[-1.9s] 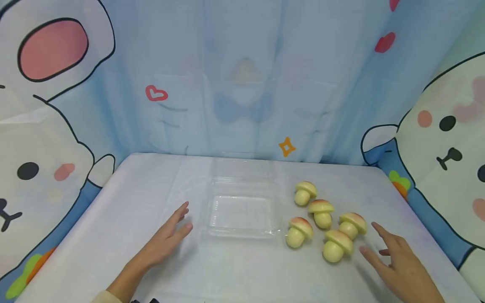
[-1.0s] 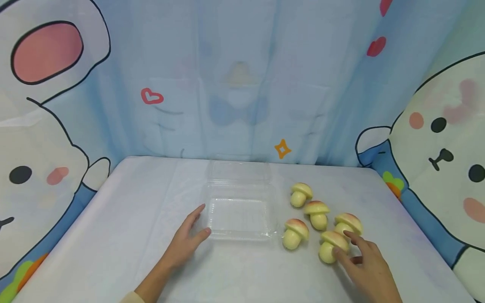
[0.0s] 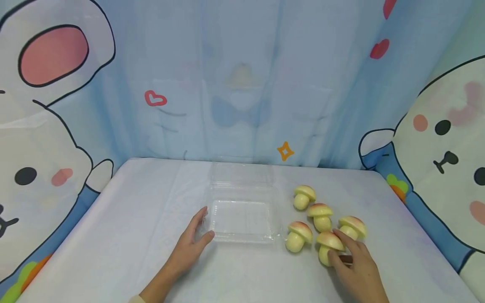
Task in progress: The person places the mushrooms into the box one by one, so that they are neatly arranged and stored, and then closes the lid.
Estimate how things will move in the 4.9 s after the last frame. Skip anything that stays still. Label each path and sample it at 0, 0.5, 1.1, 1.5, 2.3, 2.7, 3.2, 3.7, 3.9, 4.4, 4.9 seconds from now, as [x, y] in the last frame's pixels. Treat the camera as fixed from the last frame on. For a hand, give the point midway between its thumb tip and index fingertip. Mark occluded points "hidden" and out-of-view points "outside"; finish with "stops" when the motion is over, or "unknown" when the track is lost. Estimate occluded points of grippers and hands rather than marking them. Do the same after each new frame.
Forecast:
yellow mushroom with pinkish cap: [329, 248] [338, 242] [330, 225] [311, 208] [267, 194] [252, 193] [238, 193] [227, 194] [224, 197] [219, 201] [219, 201]
right hand: [342, 235] [353, 229] [346, 215] [326, 200] [280, 187] [265, 187] [251, 186] [240, 188] [237, 191] [231, 195] [230, 196]

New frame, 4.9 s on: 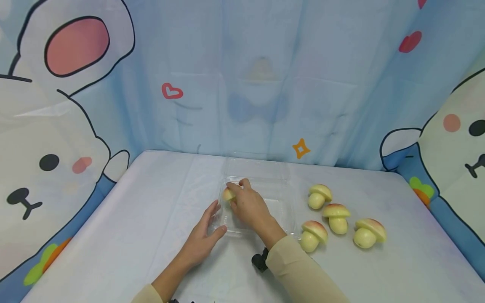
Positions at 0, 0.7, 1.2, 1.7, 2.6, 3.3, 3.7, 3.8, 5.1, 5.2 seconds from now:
yellow mushroom with pinkish cap: [313, 236] [313, 236] [313, 236] [313, 236] [313, 236] [315, 242] [315, 241] [315, 240] [317, 223] [318, 218]
right hand: [243, 192] [247, 192] [255, 185] [275, 180] [313, 198] [324, 215] [325, 224] [325, 224] [325, 210] [326, 206]

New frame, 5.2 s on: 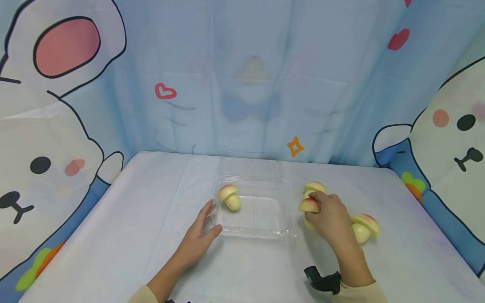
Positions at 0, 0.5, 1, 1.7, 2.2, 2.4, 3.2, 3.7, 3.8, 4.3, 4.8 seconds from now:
yellow mushroom with pinkish cap: [310, 213] [304, 197] [279, 187] [256, 191] [248, 195] [247, 195] [246, 197] [247, 197] stops
right hand: [321, 203] [314, 189] [291, 181] [268, 186] [262, 190] [260, 190] [258, 190] [258, 191] [260, 191] [270, 186] [280, 184]

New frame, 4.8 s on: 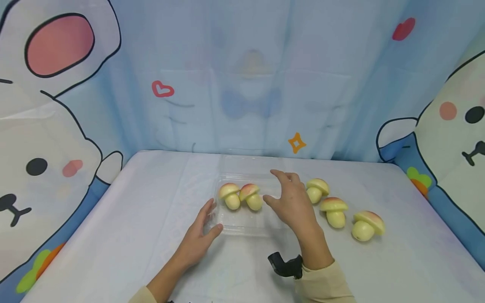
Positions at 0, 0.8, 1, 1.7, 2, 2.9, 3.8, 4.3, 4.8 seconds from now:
yellow mushroom with pinkish cap: [334, 212] [334, 212] [334, 212] [334, 212] [332, 213] [329, 211] [334, 194] [329, 179] [315, 176]
right hand: [282, 183] [312, 178] [323, 181] [344, 188] [343, 195] [343, 201] [349, 186] [341, 172] [329, 170]

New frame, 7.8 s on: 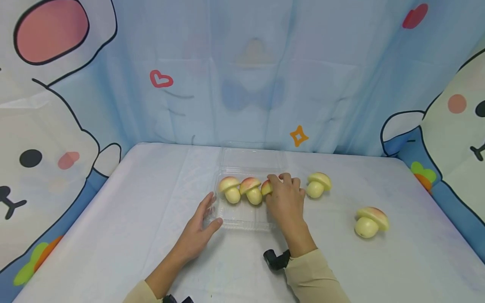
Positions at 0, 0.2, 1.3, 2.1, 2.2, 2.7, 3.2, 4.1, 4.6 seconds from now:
yellow mushroom with pinkish cap: [318, 185] [318, 185] hidden [317, 184] [317, 184] [317, 184] [317, 182] [309, 174] [304, 171]
right hand: [283, 184] [283, 184] [316, 170] [329, 180] [330, 180] [330, 180] [331, 178] [323, 169] [317, 166]

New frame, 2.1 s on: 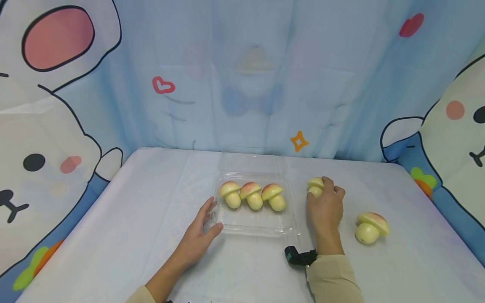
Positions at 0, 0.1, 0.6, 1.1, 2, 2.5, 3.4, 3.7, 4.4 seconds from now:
yellow mushroom with pinkish cap: [317, 189] [317, 189] [316, 188] [316, 186] [309, 178] [303, 175] [286, 173] [278, 174] [263, 185]
right hand: [329, 185] [330, 185] [330, 185] [331, 183] [322, 174] [317, 171] [299, 171] [291, 173] [276, 183]

